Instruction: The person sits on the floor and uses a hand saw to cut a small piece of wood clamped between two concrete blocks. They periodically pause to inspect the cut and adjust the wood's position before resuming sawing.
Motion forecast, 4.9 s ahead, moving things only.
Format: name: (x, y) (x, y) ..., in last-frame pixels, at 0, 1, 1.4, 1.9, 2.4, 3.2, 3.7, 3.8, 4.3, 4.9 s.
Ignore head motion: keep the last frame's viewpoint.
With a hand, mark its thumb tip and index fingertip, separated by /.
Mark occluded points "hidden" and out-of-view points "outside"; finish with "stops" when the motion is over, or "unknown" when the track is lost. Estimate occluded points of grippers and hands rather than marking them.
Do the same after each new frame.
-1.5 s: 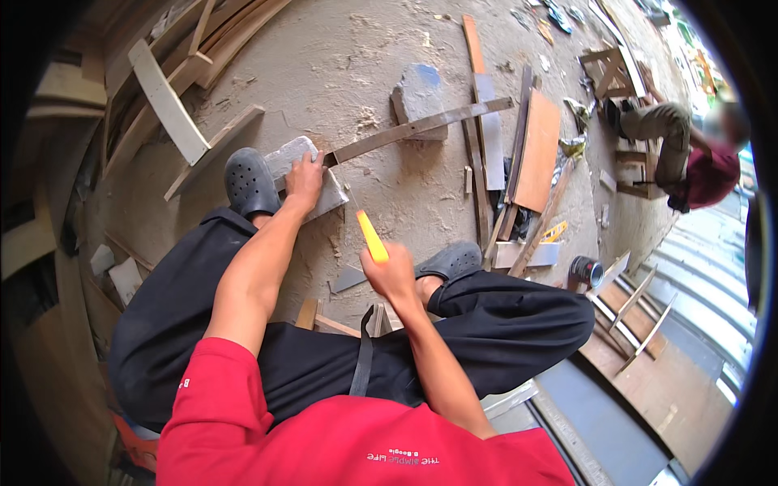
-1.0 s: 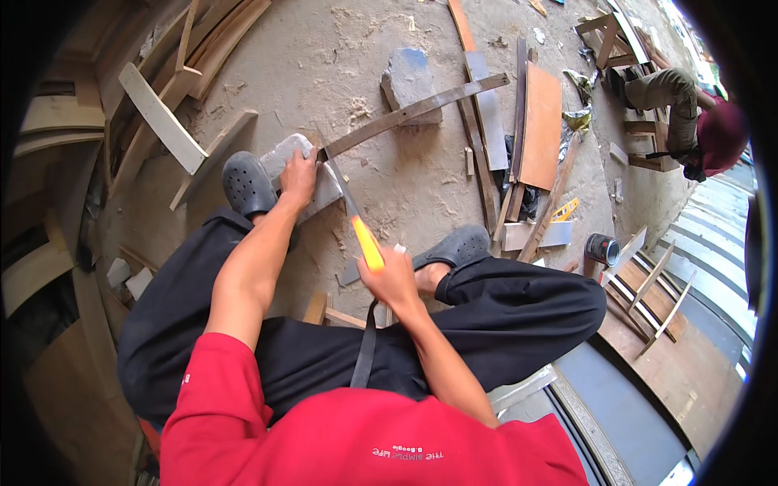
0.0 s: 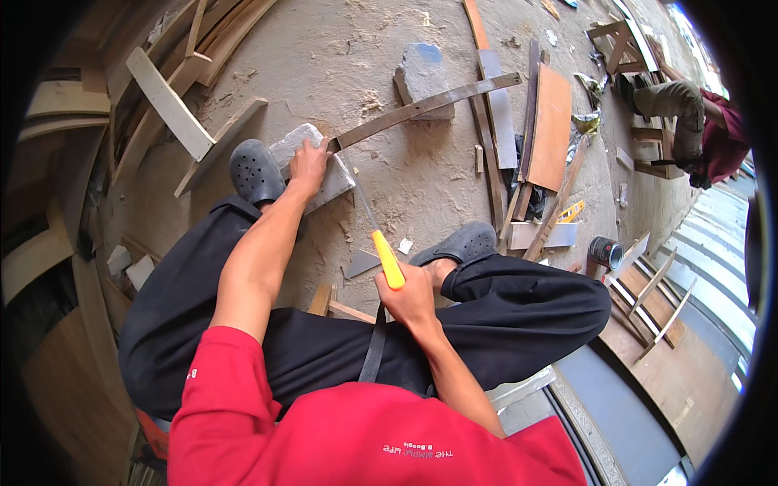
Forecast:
hand saw with yellow handle: (373, 226) (370, 218) (359, 185) (376, 228) (360, 192) (376, 212) (361, 176) (371, 204) (367, 197) (359, 190)
right hand: (376, 264)/(386, 270) (373, 264)/(377, 236) (370, 234)/(373, 211) (377, 275)/(381, 247) (364, 241)/(371, 236) (388, 257)/(396, 266) (376, 215)/(386, 228) (387, 248)/(401, 261) (381, 241)/(390, 251) (374, 233)/(384, 243)

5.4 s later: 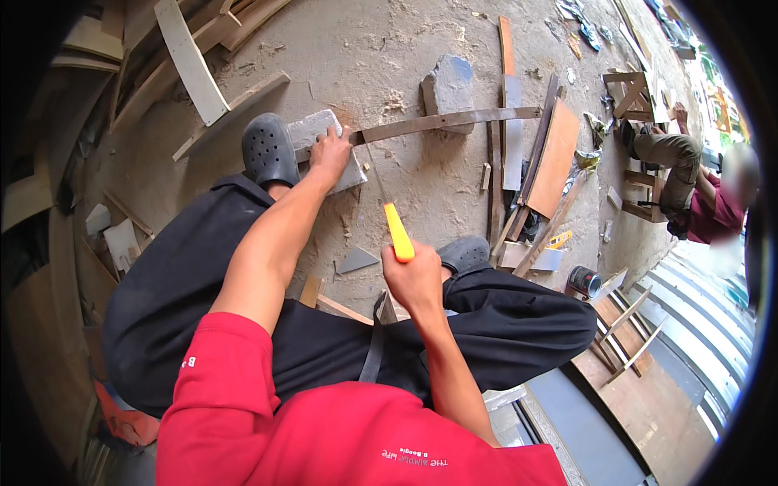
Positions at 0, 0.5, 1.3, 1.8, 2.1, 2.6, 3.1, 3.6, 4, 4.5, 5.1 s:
hand saw with yellow handle: (387, 202) (379, 180) (384, 206) (379, 190) (379, 200) (381, 196) (382, 182) (381, 180) (380, 184) (383, 218) (381, 185)
left hand: (345, 146)/(343, 127) (349, 148)/(347, 129) (341, 148)/(338, 128) (339, 150)/(338, 130) (346, 153)/(340, 131) (344, 148)/(347, 127) (351, 141)/(349, 142) (348, 145)/(347, 145) (349, 137)/(343, 140) (345, 137)/(332, 140) (350, 138)/(339, 141)
right hand: (382, 239)/(387, 242) (382, 220)/(388, 225) (377, 259)/(381, 257) (373, 239)/(378, 240) (373, 246)/(378, 246) (381, 236)/(387, 241) (388, 224)/(394, 235) (387, 229)/(394, 239) (379, 226)/(386, 235) (381, 265)/(385, 267) (381, 224)/(388, 228)

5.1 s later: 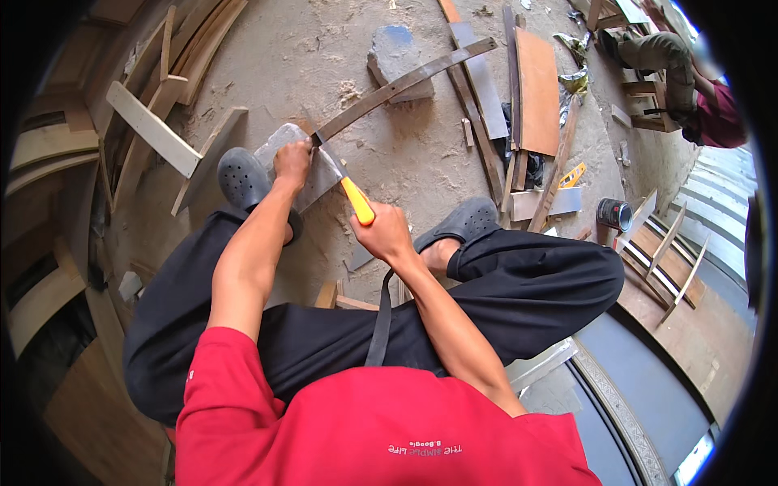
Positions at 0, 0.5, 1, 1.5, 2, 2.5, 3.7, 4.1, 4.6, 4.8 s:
hand saw with yellow handle: (343, 179) (350, 198) (341, 182) (337, 169) (346, 198) (345, 177) (437, 159) (493, 135) (494, 160) (525, 173)
dark wooden strip: (402, 84) (396, 80) (395, 80) (394, 72) (394, 77) (398, 75) (410, 86) (402, 71) (423, 75) (412, 74)
left hand: (314, 144)/(307, 150) (307, 148)/(302, 151) (308, 148)/(301, 151) (309, 150)/(302, 152) (308, 145)/(302, 147) (309, 144)/(300, 148) (334, 134)/(317, 119) (326, 90)/(308, 81) (372, 86)/(350, 71) (351, 84)/(337, 76)
right hand: (354, 216)/(364, 217) (360, 246)/(367, 237) (345, 222)/(351, 214) (346, 225)/(355, 223) (352, 247)/(364, 244) (360, 226)/(368, 221) (467, 222)/(470, 228) (485, 193)/(487, 206) (471, 210)/(487, 216) (470, 204)/(493, 207)

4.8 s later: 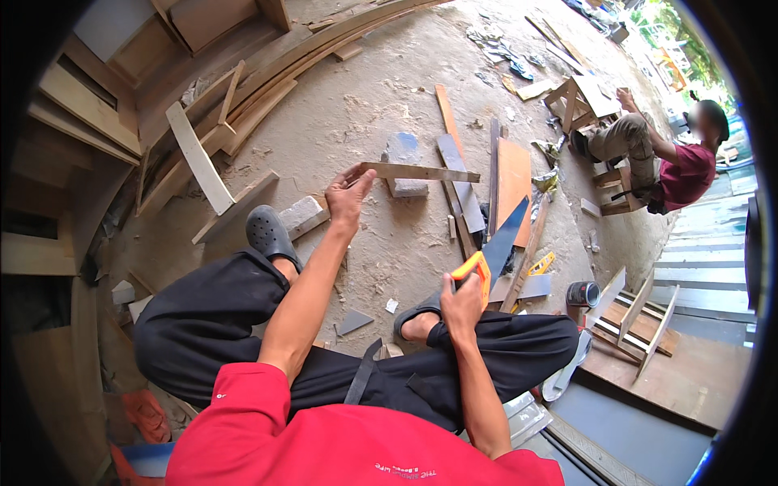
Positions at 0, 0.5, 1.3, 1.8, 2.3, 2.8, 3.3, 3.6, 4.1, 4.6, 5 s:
hand saw with yellow handle: (494, 253) (455, 257) (427, 273) stops
dark wooden strip: (416, 173) (412, 182) (421, 184) (396, 168) (418, 158) (399, 205) (396, 203) (397, 196) (386, 154) (327, 138) (334, 179)
dark wooden strip: (306, 225) (306, 225) (306, 225) (306, 225) (306, 225) (281, 279) (272, 264) (307, 251) (356, 159) (286, 156) (235, 202)
left hand: (373, 173)/(363, 165) (350, 192)/(351, 188) (362, 192)/(366, 191) (331, 213)/(327, 229) (283, 228)/(283, 228) (304, 282)/(285, 293) (259, 279)/(283, 264) (301, 265)/(322, 261) (359, 191)/(350, 196) (302, 216)/(284, 216) (265, 268)/(247, 270)
right hand: (449, 276)/(467, 281) (417, 289)/(431, 284) (384, 195)/(381, 185) (361, 198)/(345, 193) (379, 196)/(365, 193) (373, 267)/(368, 264) (373, 255)/(366, 245) (380, 230)/(372, 220) (396, 214)/(383, 199) (361, 213)/(344, 195) (351, 239)/(340, 227)

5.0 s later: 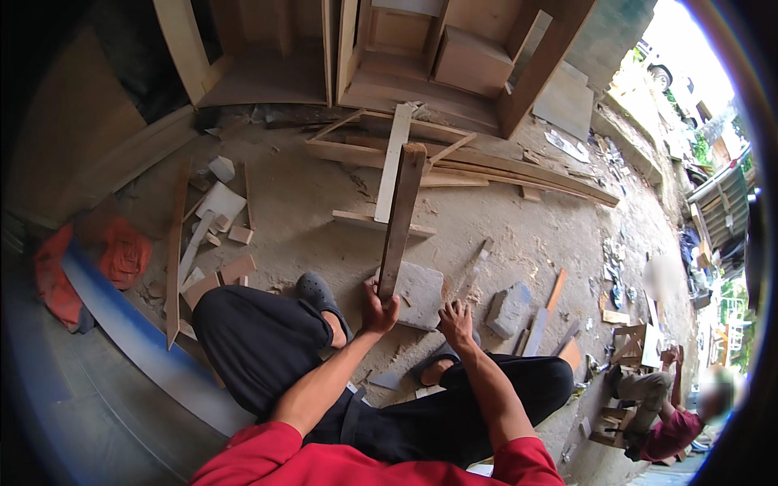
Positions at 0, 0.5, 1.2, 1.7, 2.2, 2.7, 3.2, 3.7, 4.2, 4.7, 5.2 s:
dark wooden strip: (399, 225) (424, 219) (394, 181) (390, 150) (387, 145) (387, 146) (387, 147) (389, 145) (391, 145) (390, 147) (376, 145)
left hand: (396, 294)/(380, 282) (393, 291)/(374, 283) (379, 223)/(347, 217) (376, 189)/(354, 184) (376, 187)/(358, 182) (379, 183)/(363, 180) (378, 197)/(361, 181) (368, 232)/(374, 204) (367, 231)/(371, 202) (368, 229)/(373, 202) (368, 224)/(377, 206)
right hand: (440, 325)/(442, 311) (428, 331)/(430, 316) (414, 326)/(422, 305) unknown

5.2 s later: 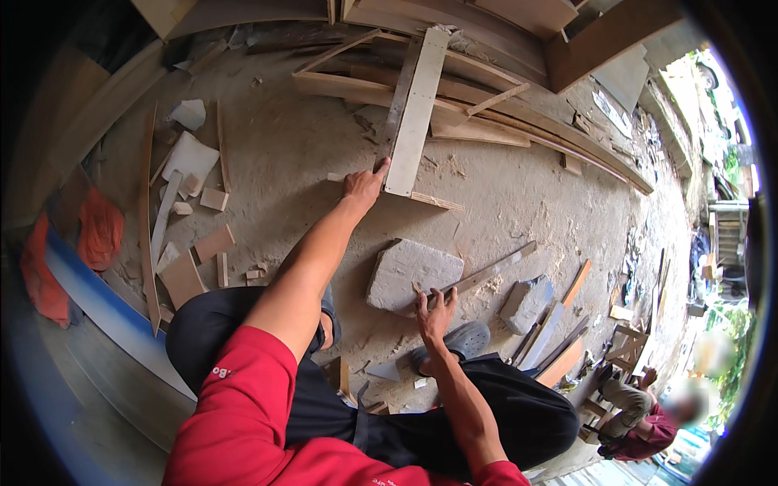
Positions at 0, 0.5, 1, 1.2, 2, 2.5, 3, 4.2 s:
dark wooden strip: (481, 275) (484, 277) (469, 183) (450, 145) (437, 124) (428, 120) stops
right hand: (421, 299)/(443, 286) (438, 301)/(442, 305) (435, 256)/(454, 245) (426, 217)/(446, 205) (424, 184)/(430, 165) (418, 181)/(425, 161) (409, 205)/(428, 173) (412, 205)/(428, 175)

